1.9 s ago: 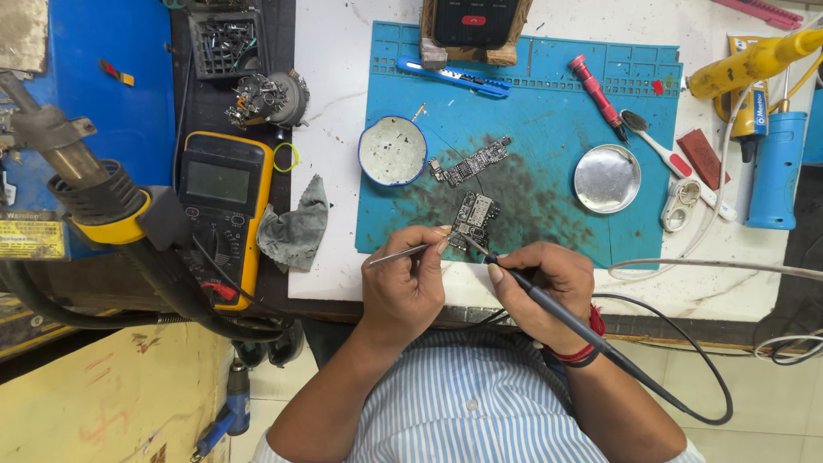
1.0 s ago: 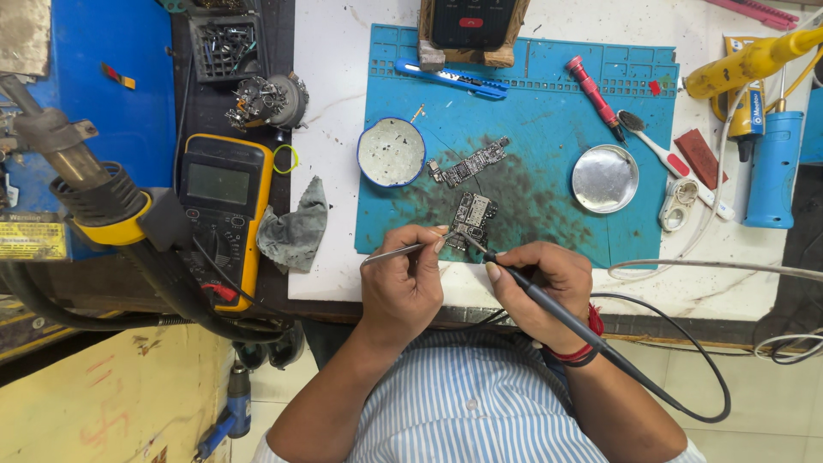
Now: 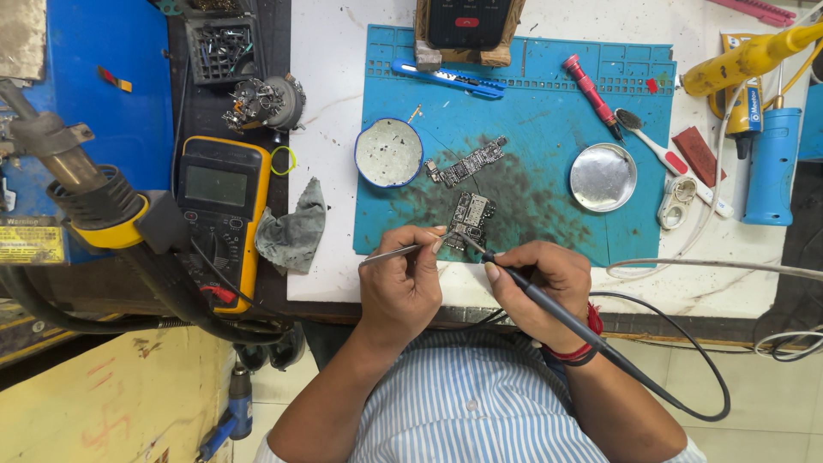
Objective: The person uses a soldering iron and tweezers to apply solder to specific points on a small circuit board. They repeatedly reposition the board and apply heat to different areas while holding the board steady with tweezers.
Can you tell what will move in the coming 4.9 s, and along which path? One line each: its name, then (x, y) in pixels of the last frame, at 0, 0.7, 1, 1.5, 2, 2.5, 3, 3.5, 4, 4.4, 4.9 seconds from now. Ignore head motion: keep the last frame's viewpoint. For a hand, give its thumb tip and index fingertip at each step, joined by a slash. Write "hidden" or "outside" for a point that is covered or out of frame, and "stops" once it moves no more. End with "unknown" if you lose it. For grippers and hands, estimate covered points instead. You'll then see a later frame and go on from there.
black soldering iron: (554, 307) (555, 310) (555, 310) (556, 310) (557, 310) (559, 304) (492, 275) (484, 274) (502, 268) stops
metal tweezers: (405, 250) (404, 251) (405, 250) (405, 251) (405, 250) (400, 251) (405, 247) (365, 233) (358, 180) stops
small circuit board with silver shield: (468, 220) (468, 220) (468, 220) (468, 220) (468, 220) (468, 220) (450, 219) stops
left hand: (435, 241)/(428, 234) (433, 241)/(427, 235) (435, 242)/(427, 235) (436, 242)/(427, 235) (435, 241)/(426, 234) (432, 241)/(425, 235) (438, 239)/(428, 234) (406, 224)/(400, 204) (385, 169)/(379, 154) stops
right hand: (494, 266)/(501, 259) (497, 267)/(506, 260) (498, 267)/(506, 263) (499, 268)/(508, 265) (501, 266)/(509, 263) (508, 261)/(513, 250) (462, 253)/(473, 211) (458, 245)/(463, 204) (461, 247)/(481, 203) stops

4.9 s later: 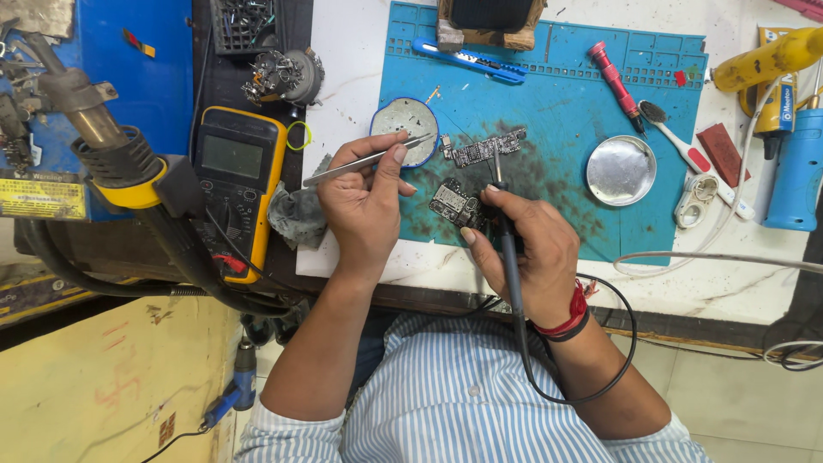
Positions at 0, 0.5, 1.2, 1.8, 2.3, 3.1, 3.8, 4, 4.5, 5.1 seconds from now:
black soldering iron: (511, 257) (531, 257) (560, 301) stops
metal tweezers: (365, 161) (358, 165) (413, 226) (411, 224) (422, 228) stops
left hand: (400, 149)/(396, 139) (388, 154)/(383, 147) (447, 221)/(444, 215) (445, 217)/(443, 213) (458, 224)/(457, 217) (454, 223)/(449, 216) stops
right hand: (468, 233)/(491, 191) (492, 223)/(508, 183) (505, 258)/(518, 251) (509, 258)/(518, 254) (512, 260)/(523, 258) (511, 258)/(520, 254) stops

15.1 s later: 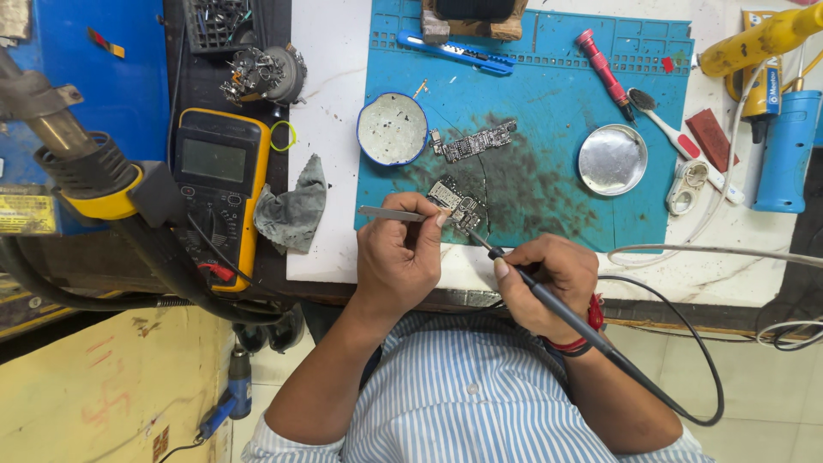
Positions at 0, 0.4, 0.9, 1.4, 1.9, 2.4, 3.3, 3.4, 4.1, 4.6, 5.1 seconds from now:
black soldering iron: (554, 305) (544, 278) (498, 256) (517, 256) (520, 247) (547, 285) stops
metal tweezers: (406, 216) (373, 210) (372, 204) (391, 224) (392, 216) (399, 230) stops
small circuit board with silver shield: (454, 203) (454, 203) (468, 198) (466, 201) (472, 189) stops
left hand: (442, 213)/(432, 212) (417, 202)/(405, 197) (412, 199)/(399, 189) (424, 218)/(415, 207) (426, 208)/(424, 191) (432, 221)/(427, 214) stops
right hand: (503, 264)/(515, 264) (505, 232)/(507, 212) (462, 229)/(483, 193) (483, 219)/(493, 190) (488, 230)/(521, 184) (492, 251)/(502, 239) stops

